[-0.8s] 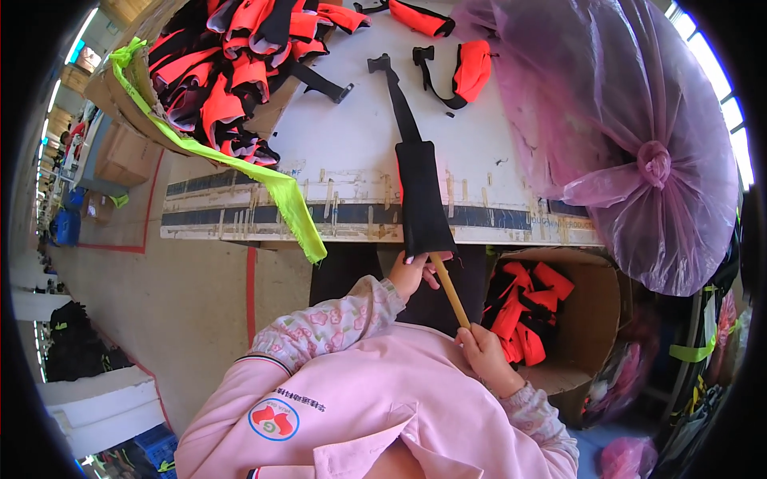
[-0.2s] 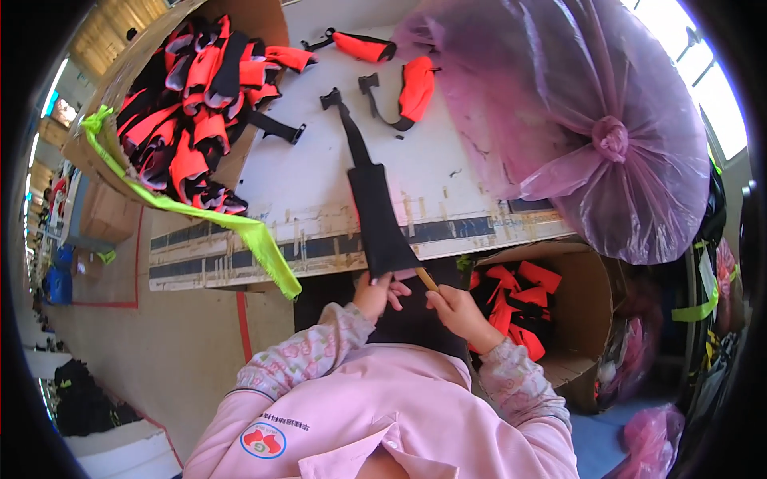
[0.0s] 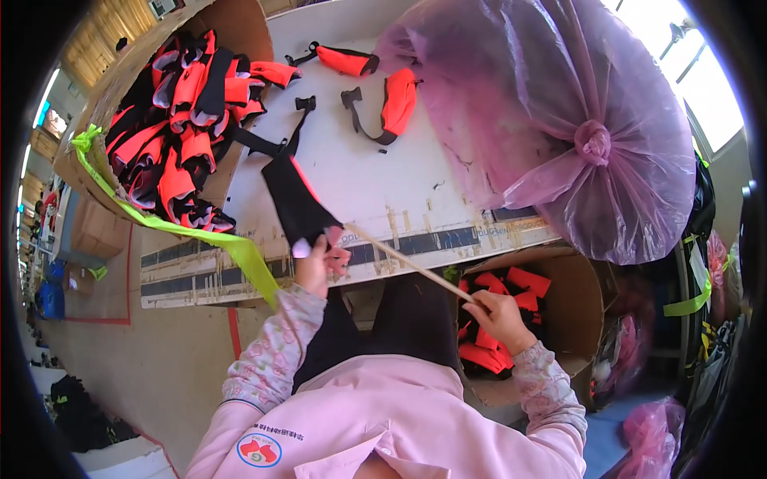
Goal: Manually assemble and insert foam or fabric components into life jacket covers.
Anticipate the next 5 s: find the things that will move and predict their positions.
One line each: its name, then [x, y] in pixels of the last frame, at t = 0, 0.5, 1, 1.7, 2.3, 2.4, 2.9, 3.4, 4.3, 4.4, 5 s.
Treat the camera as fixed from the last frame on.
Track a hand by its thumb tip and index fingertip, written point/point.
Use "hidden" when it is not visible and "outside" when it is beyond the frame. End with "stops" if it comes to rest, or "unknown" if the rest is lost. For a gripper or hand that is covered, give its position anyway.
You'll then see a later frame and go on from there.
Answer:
black and orange fabric cover with buckle strap: [297, 199] [347, 214] [349, 216] [343, 211] [353, 220] [366, 226] [359, 222] [369, 232] stops
wooden stick: [410, 263] [441, 185] stops
gray foam insert: hidden hidden hidden [391, 248] [373, 294] [381, 288] [358, 279] hidden hidden hidden hidden
left hand: [326, 239]/[341, 247] [359, 260]/[372, 270] [362, 261]/[374, 270] [364, 256]/[373, 261] [372, 272]/[379, 262] [380, 281]/[386, 268] [368, 275]/[385, 264] [386, 288]/[392, 279] [377, 287]/[381, 277] [379, 291]/[382, 281] [378, 286]/[384, 291]
right hand: [469, 305]/[476, 304] [519, 163]/[516, 158] [566, 197]/[566, 199] [419, 221]/[420, 222] [388, 302]/[379, 312] [387, 279]/[377, 291] [379, 318]/[364, 286] [392, 307]/[387, 290] [372, 302]/[368, 289] [373, 302]/[371, 293] [367, 292]/[367, 287]

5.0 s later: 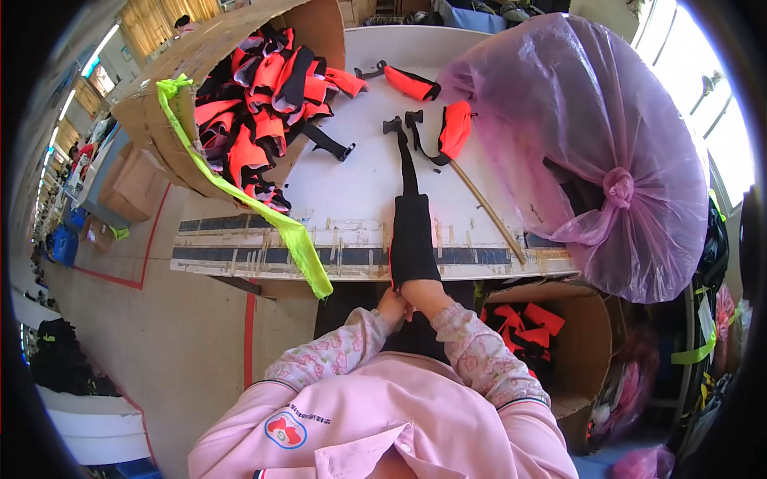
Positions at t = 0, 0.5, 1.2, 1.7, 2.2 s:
black and orange fabric cover with buckle strap: [413, 237] [405, 235] [403, 237] [401, 265] [410, 246]
right hand: [403, 293]/[403, 289] [416, 292]/[405, 261] [412, 293]/[409, 270] [370, 231]/[385, 201] [427, 317]/[419, 291]

